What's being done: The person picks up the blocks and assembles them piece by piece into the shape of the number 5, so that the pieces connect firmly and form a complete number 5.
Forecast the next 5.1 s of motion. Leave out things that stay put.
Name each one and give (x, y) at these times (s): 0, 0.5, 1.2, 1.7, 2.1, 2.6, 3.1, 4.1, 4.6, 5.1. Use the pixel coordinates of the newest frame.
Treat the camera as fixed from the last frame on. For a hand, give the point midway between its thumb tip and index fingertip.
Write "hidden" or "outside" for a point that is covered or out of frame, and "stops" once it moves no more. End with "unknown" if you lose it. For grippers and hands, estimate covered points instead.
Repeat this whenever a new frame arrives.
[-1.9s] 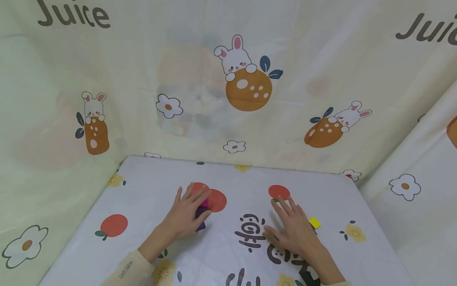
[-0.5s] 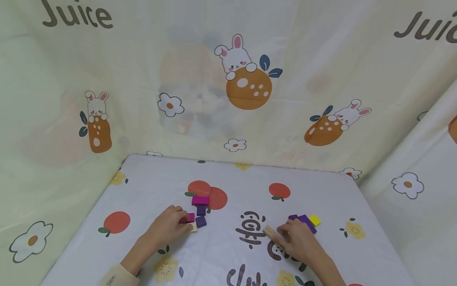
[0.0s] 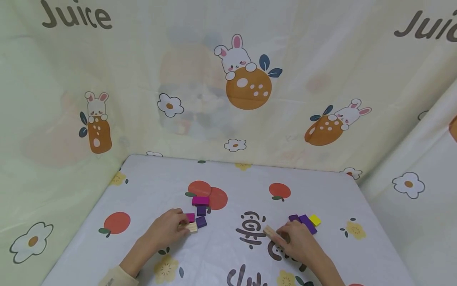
striped light wooden block: (191, 228) (191, 231) (192, 238) (195, 240) (200, 239) (201, 239) (202, 238) (203, 238) (208, 236) (214, 232)
left hand: (198, 227) (199, 231) (199, 239) (200, 241) (206, 241) (206, 241) (209, 241) (213, 236) (216, 233) (222, 230)
right hand: (279, 234) (280, 235) (284, 238) (285, 240) (284, 240) (286, 242) (286, 241) (285, 239) (285, 238) (282, 233)

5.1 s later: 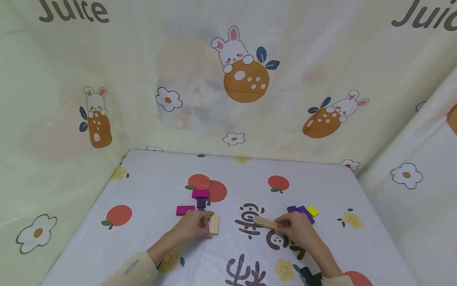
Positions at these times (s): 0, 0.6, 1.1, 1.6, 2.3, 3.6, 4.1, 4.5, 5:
striped light wooden block: (214, 224) (221, 218) (225, 214) (229, 208) (231, 202) stops
darker wooden block: (266, 222) (259, 218) (255, 212) (249, 207) (246, 199) stops
left hand: (221, 222) (229, 215) (232, 213) (236, 207) (239, 200) (230, 196) (216, 196) (212, 200) (200, 206)
right hand: (280, 224) (275, 219) (269, 212) (265, 206) (262, 199) (269, 197) (286, 208) (294, 218) (297, 227)

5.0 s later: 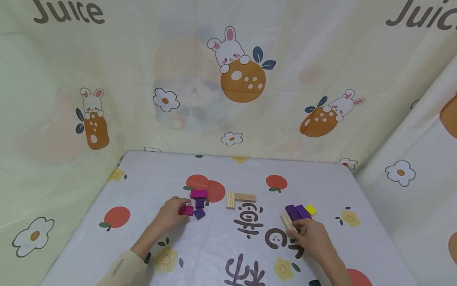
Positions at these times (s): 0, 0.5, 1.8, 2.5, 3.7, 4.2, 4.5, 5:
pale long wooden block: (288, 224) (289, 225) (289, 226) (289, 226) (286, 226) (271, 227) (267, 227) (262, 227)
magenta rectangular block: (186, 211) (184, 211) (186, 232) (190, 232) (192, 229) (206, 231) (210, 232) (217, 230)
left hand: (198, 207) (186, 210) (191, 236) (198, 229) (202, 226) (214, 228) (217, 230) (224, 227)
right hand: (295, 226) (296, 230) (298, 232) (298, 232) (298, 230) (284, 230) (279, 230) (274, 230)

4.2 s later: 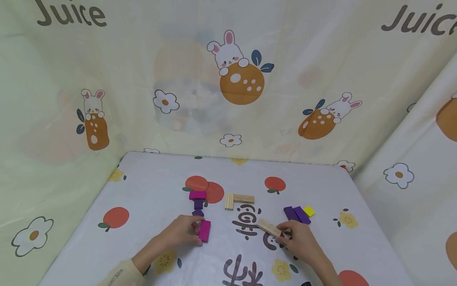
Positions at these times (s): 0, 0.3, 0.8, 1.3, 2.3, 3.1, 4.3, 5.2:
pale long wooden block: (269, 228) (265, 228) (260, 228) (260, 228) (256, 227) (250, 224) (245, 222) (245, 222)
magenta rectangular block: (204, 231) (208, 232) (215, 231) (216, 230) (222, 225) (226, 220) stops
left hand: (212, 229) (216, 230) (223, 228) (222, 230) (228, 224) (233, 219) (235, 217) (234, 213)
right hand: (282, 231) (278, 231) (273, 231) (274, 229) (272, 226) (265, 223) (259, 220) (267, 218)

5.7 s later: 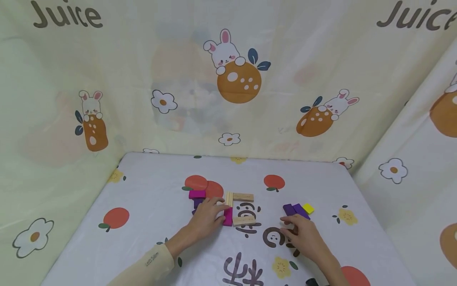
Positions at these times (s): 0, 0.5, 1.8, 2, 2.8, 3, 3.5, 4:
small orange block: (304, 238) (303, 239) (299, 234) (296, 229) (282, 218) (280, 216) (275, 213) (270, 211)
right hand: (286, 222) (302, 232) (303, 232) (300, 228) (286, 217) (285, 215) (279, 212) (276, 211)

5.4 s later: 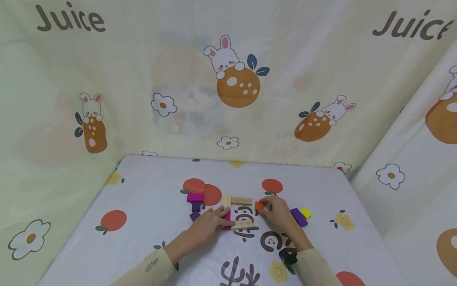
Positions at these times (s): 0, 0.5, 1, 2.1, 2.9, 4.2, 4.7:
right hand: (265, 205) (263, 203) (262, 201) (281, 201) (307, 205) (313, 210) (313, 212)

